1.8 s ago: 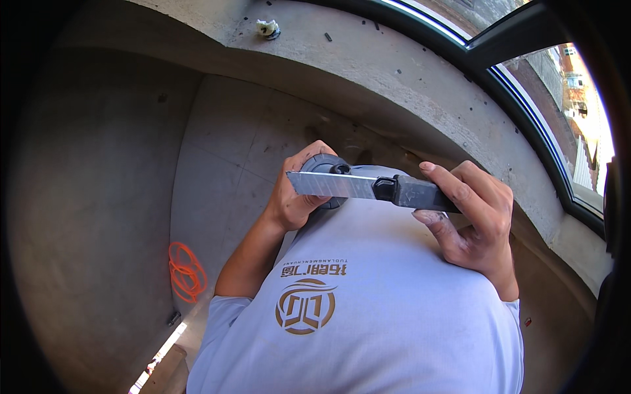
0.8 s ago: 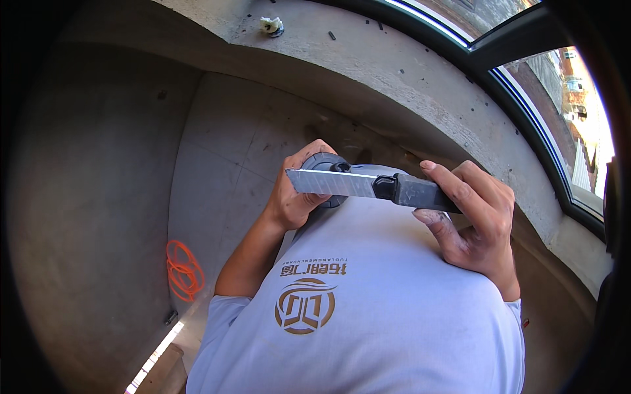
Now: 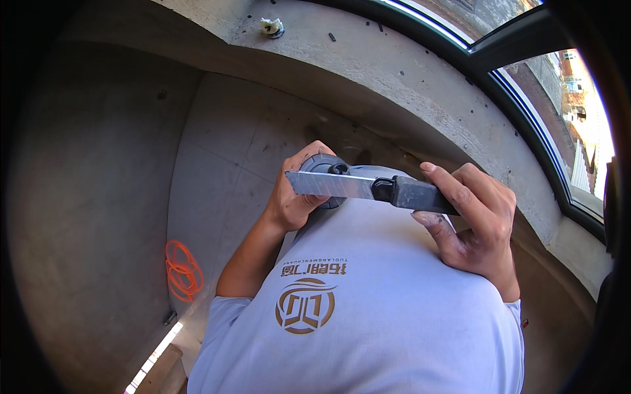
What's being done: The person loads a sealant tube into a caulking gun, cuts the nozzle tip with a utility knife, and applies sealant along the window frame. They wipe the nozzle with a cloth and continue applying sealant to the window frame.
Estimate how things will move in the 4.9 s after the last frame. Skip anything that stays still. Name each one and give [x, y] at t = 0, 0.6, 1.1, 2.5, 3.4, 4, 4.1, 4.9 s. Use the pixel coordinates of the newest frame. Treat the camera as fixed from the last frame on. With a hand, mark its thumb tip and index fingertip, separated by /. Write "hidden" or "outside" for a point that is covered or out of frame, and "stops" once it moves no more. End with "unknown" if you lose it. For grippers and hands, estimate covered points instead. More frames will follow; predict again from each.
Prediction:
black caulking gun with gray nozzle: [323, 168] [324, 166] [325, 166] [319, 179] [273, 217] [194, 264] [192, 265] [192, 293]
black snap-off utility knife: [390, 190] [392, 187] [392, 188] [382, 199] [326, 240] [202, 289] [199, 289] [181, 297]
left hand: [333, 198]/[335, 172] [334, 194]/[336, 172] [335, 194]/[337, 171] [337, 204]/[333, 176] [291, 245]/[289, 206] [207, 282]/[207, 255] [204, 284]/[204, 257] [184, 299]/[195, 271]
right hand: [415, 212]/[424, 168] [416, 209]/[427, 165] [423, 208]/[430, 166] [412, 220]/[420, 173] [374, 256]/[366, 214] [227, 302]/[198, 276] [224, 303]/[195, 278] [202, 308]/[178, 291]

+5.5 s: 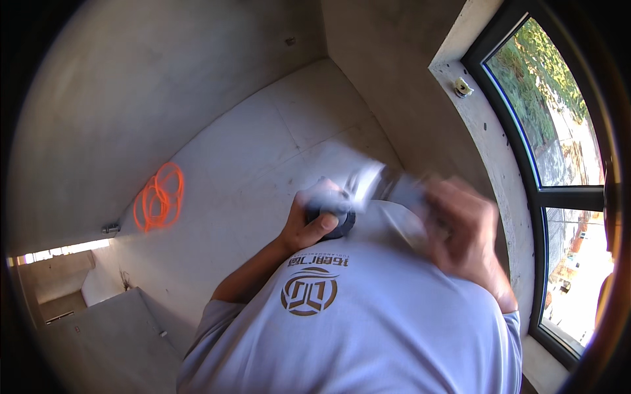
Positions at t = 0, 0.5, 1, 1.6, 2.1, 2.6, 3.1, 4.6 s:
black caulking gun with gray nozzle: [333, 217] [305, 191] [317, 182] [340, 177] [348, 195] [344, 183] [334, 181] [487, 156]
black snap-off utility knife: [392, 185] [421, 168] [433, 177] [433, 203] [410, 198] [419, 185] [461, 195] [516, 177]
left hand: [333, 224]/[339, 207] [292, 192]/[314, 181] [305, 181]/[327, 169] [341, 182]/[348, 173] [354, 192]/[359, 177] [343, 179]/[354, 173] [328, 173]/[336, 181] [502, 136]/[488, 155]
right hand: [421, 203]/[429, 178] [427, 189]/[433, 179] [431, 198]/[445, 191] [432, 228]/[456, 195] [417, 226]/[445, 189] [425, 208]/[446, 185] [457, 208]/[464, 211] [498, 173]/[502, 165]

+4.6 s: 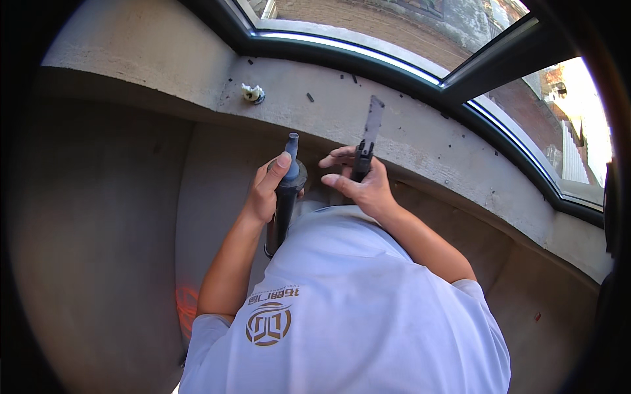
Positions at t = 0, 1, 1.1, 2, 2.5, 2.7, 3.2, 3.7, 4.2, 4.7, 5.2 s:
black caulking gun with gray nozzle: [286, 197] [289, 178] [288, 174] [271, 180] stops
black snap-off utility knife: [365, 150] [348, 125] [342, 118] [365, 97] [317, 92] [329, 75] [314, 88] [335, 77] [317, 89] [315, 78] [304, 99]
left hand: [281, 155]/[297, 178] [310, 203]/[298, 178] [309, 199]/[297, 177] [282, 194]/[270, 201] [279, 194]/[268, 203] [280, 193]/[268, 203] [283, 191]/[270, 203] [284, 192]/[274, 200] [285, 192]/[273, 203] [284, 188]/[272, 200] [286, 192]/[274, 206]
right hand: [327, 183]/[332, 158] [297, 158]/[325, 112] [295, 151]/[317, 112] [342, 89]/[347, 110] [293, 90]/[303, 107] [300, 76]/[309, 95] [293, 90]/[304, 105] [317, 74]/[322, 89] [297, 84]/[304, 102] [292, 75]/[303, 91] [284, 92]/[299, 107]

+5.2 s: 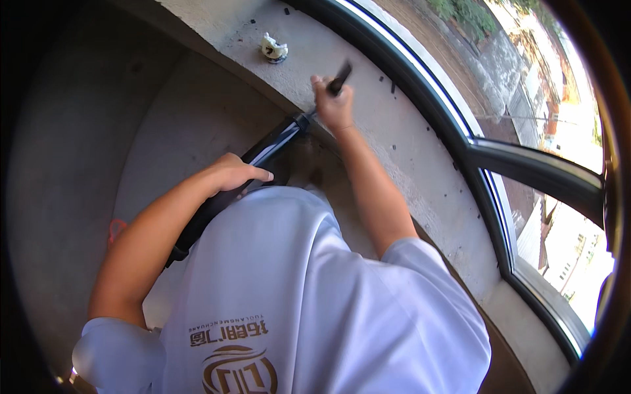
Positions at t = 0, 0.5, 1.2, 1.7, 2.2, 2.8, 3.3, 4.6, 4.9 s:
black caulking gun with gray nozzle: [252, 162] [254, 163] [208, 156] [212, 150] [206, 152] [204, 151] [198, 155] [179, 180] [199, 205]
black snap-off utility knife: [336, 86] [397, 131] [372, 136] [371, 132] [369, 133] [370, 136] [365, 132] [360, 146] [379, 163]
left hand: [269, 179]/[248, 187] [267, 182]/[252, 181] [232, 145]/[221, 159] [230, 130]/[223, 155] [223, 127]/[219, 155] [219, 120]/[217, 151] [208, 118]/[210, 151] [150, 187]/[206, 186] [175, 222]/[222, 214]
right hand: [318, 67]/[325, 91] [373, 118]/[379, 137] [363, 149]/[362, 143] [361, 144]/[360, 137] [358, 145]/[358, 138] [358, 148]/[358, 141] [355, 145]/[356, 139] [355, 163]/[359, 152] [371, 180]/[376, 161]

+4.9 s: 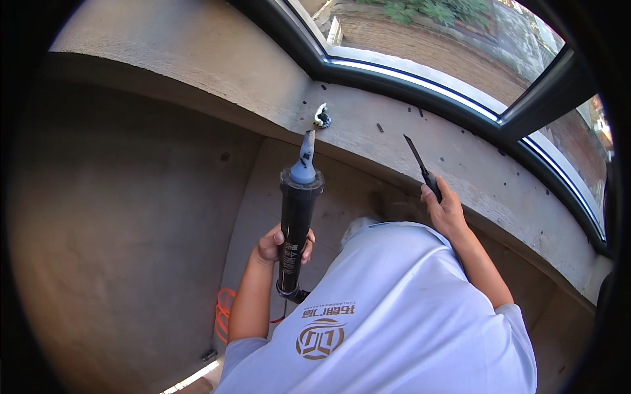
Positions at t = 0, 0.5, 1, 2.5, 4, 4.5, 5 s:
black caulking gun with gray nozzle: [294, 229] [329, 238] [331, 252] [348, 243] [334, 248] [312, 260] [287, 227]
black snap-off utility knife: [426, 174] [455, 197] [432, 187] [417, 221] [409, 191] [403, 191] [403, 202]
left hand: [276, 237]/[313, 238] [345, 254]/[328, 235] [351, 260]/[333, 243] [361, 251]/[338, 236] [352, 249]/[329, 243] [335, 263]/[312, 254] [305, 238]/[286, 223]
right hand: [424, 189]/[425, 174] [457, 206]/[451, 186] [444, 196]/[427, 199] [432, 231]/[429, 228] [416, 192]/[416, 209] [407, 191]/[402, 203] [405, 203]/[398, 212]

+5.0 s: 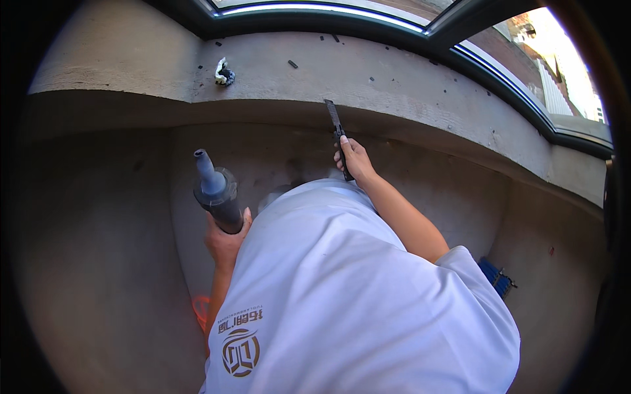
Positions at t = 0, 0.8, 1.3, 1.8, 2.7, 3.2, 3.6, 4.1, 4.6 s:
black caulking gun with gray nozzle: [225, 210] [213, 190] [210, 183] [193, 173] [191, 144] [186, 169] [163, 188] [184, 192] [187, 196]
black snap-off utility knife: [339, 136] [350, 146] [319, 144] [279, 133] [217, 116] [218, 150] [170, 157] [204, 216] [229, 201]
left hand: [249, 213]/[222, 205] [230, 200]/[209, 186] [224, 193]/[207, 180] [210, 177]/[193, 166] [230, 150]/[200, 130] [244, 195]/[221, 138] [152, 246]/[195, 154] [178, 238]/[205, 166] [185, 243]/[209, 177]
right hand: [342, 137]/[336, 148] [351, 146]/[343, 154] [324, 146]/[313, 153] [277, 135]/[274, 155] [176, 171]/[197, 117] [176, 216]/[185, 139] [160, 210]/[174, 145] [220, 268]/[197, 184] [238, 241]/[225, 196]

